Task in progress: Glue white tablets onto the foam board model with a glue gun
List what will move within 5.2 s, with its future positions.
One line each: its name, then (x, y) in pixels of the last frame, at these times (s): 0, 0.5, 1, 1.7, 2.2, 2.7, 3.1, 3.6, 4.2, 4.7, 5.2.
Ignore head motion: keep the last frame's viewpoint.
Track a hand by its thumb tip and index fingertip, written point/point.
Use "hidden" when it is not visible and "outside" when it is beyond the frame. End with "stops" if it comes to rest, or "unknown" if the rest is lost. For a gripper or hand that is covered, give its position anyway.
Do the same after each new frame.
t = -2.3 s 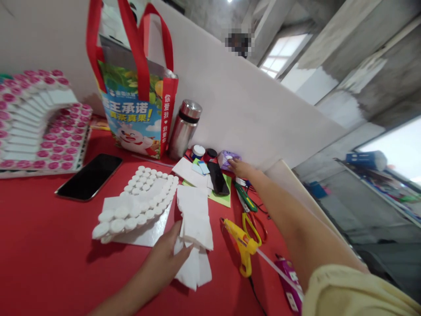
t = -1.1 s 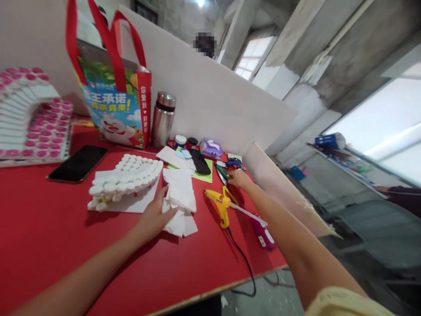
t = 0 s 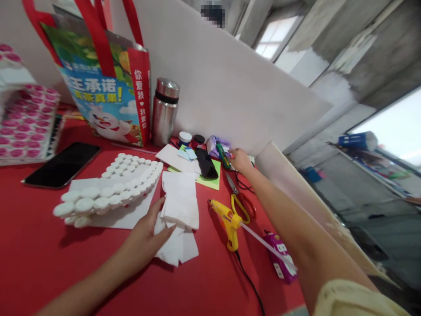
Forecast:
white tissue sheet: (178, 245) (178, 245) (173, 249) (173, 246) (174, 244) (142, 271) (184, 209) (193, 199) (182, 213) (191, 212) (192, 244)
yellow glue gun: (228, 219) (228, 219) (228, 219) (228, 203) (240, 202) (241, 214) (242, 210) stops
left hand: (173, 221)/(168, 197) (174, 221)/(167, 196) (175, 227)/(161, 189) (174, 233)/(173, 210) (173, 232)/(171, 206) (161, 254)/(165, 214) (189, 217)/(188, 187) (176, 212)/(174, 189) (170, 216)/(173, 201) (177, 223)/(174, 195) (185, 244)/(186, 225)
right hand: (229, 157)/(228, 151) (234, 162)/(235, 162) outside (227, 214)/(228, 213) (236, 210)/(237, 212) (241, 232)/(244, 231) (192, 205)/(196, 198) (214, 186)/(209, 187) (190, 198)/(194, 202) (205, 197)/(202, 186) (210, 205)/(191, 212)

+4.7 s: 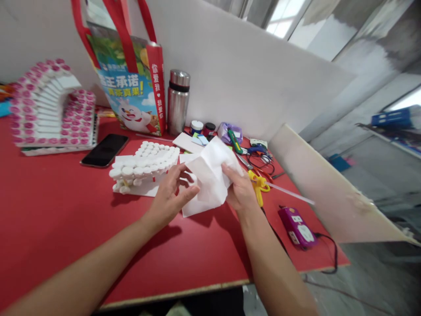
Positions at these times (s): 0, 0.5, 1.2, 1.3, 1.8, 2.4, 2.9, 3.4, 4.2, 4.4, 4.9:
white tissue sheet: (209, 177) (212, 205) (225, 223) (221, 215) (211, 225) (230, 201) (224, 212) (211, 214) (212, 202) (217, 205) (220, 211)
left hand: (199, 184)/(194, 167) (206, 203)/(205, 193) (210, 207)/(211, 192) (209, 203)/(207, 194) (209, 202)/(203, 199) (199, 188)/(202, 184) (190, 175)/(206, 179) (204, 193)/(206, 191) (199, 182)/(196, 182) (202, 184)/(200, 187) (205, 190)/(204, 193)
right hand: (221, 164)/(218, 159) (226, 169)/(210, 181) (216, 190)/(214, 188) (219, 186)/(217, 185) (258, 180)/(231, 209) (224, 178)/(223, 181) (222, 188)/(221, 189) (210, 197)/(206, 192) (211, 192)/(209, 185) (211, 195)/(211, 193) (214, 200)/(211, 193)

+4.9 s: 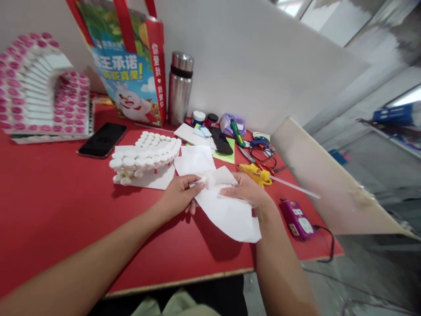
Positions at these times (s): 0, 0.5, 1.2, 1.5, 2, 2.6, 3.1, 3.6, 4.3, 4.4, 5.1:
white tissue sheet: (224, 205) (223, 200) (208, 188) (211, 191) (215, 198) (205, 209) (204, 207) (199, 214) (205, 195) (204, 188) (211, 220)
left hand: (210, 183)/(208, 185) (203, 176)/(202, 178) (199, 174)/(197, 180) (193, 165)/(189, 172) (199, 175)/(197, 180) (203, 179)/(205, 178) (199, 174)/(198, 177) (202, 177)/(200, 179) (196, 169)/(191, 172) (193, 167)/(189, 169) (206, 178)/(200, 178)
right hand: (219, 194)/(215, 186) (218, 193)/(217, 187) (214, 176)/(213, 181) (213, 194)/(208, 177) (211, 172)/(210, 176) (200, 178)/(206, 183) (205, 175)/(209, 175) (200, 180)/(203, 181) (205, 202)/(196, 185) (210, 204)/(202, 197) (204, 179)/(206, 181)

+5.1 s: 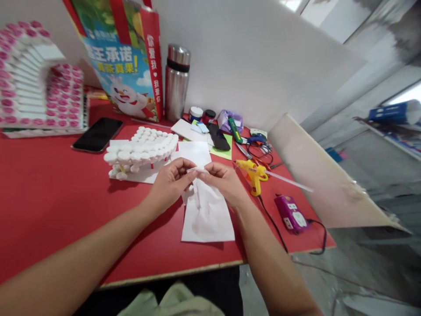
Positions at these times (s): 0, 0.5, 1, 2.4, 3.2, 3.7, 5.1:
white tissue sheet: (207, 212) (210, 209) (208, 209) (217, 198) (224, 203) (223, 207) (221, 211)
left hand: (202, 172)/(196, 172) (199, 176)/(198, 176) (200, 172)/(199, 170) (204, 179)/(200, 176) (201, 180)/(197, 180) stops
right hand: (199, 173)/(202, 175) (196, 175)/(201, 176) (191, 190)/(189, 177) (200, 178)/(207, 191) (199, 179)/(200, 183) (200, 179)/(203, 186) (201, 181)/(205, 184)

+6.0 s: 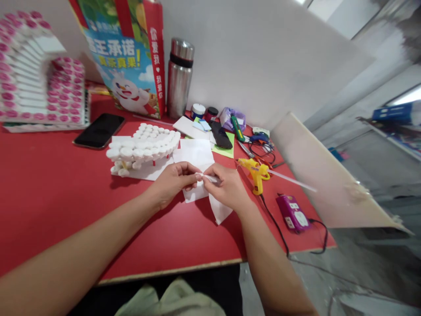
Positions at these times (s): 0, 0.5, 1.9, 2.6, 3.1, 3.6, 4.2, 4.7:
left hand: (206, 176)/(200, 175) (201, 179)/(200, 180) (198, 172)/(193, 181) (198, 176)/(192, 185) (201, 174)/(196, 185) (196, 179)/(195, 182) (194, 177)/(192, 179) (195, 164)/(195, 180)
right hand: (203, 178)/(206, 180) (203, 180)/(205, 181) (201, 172)/(201, 172) (203, 179)/(201, 178) (203, 178)/(202, 180) (204, 176)/(205, 179) (202, 173)/(203, 179) (201, 170)/(201, 178)

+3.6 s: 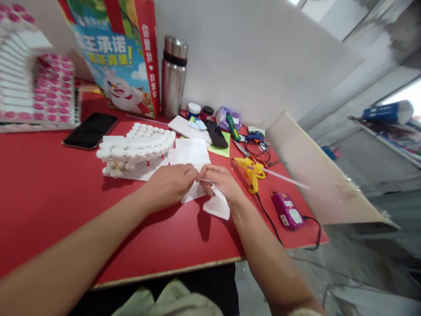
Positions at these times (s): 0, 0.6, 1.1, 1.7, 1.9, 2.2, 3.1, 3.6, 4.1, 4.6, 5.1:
white tissue sheet: (216, 202) (211, 204) (205, 200) (201, 202) (202, 203) (196, 205) (196, 198) (193, 194) (200, 186) (193, 197) (217, 190)
left hand: (191, 178)/(190, 182) (188, 177)/(187, 179) (190, 164)/(190, 180) (194, 171)/(192, 180) (193, 171)/(190, 182) (189, 172)/(189, 180) (195, 168)/(198, 171) (191, 165)/(197, 166) (195, 165)/(194, 164) (197, 167)/(196, 165) (193, 165)/(195, 163)
right hand: (198, 176)/(200, 179) (197, 172)/(197, 178) (195, 170)/(196, 177) (196, 170)/(197, 174) (197, 170)/(198, 176) (194, 172)/(195, 180) (194, 169)/(196, 173) (192, 170)/(194, 168) (195, 167)/(198, 172) (200, 169)/(196, 172) (197, 163)/(196, 173)

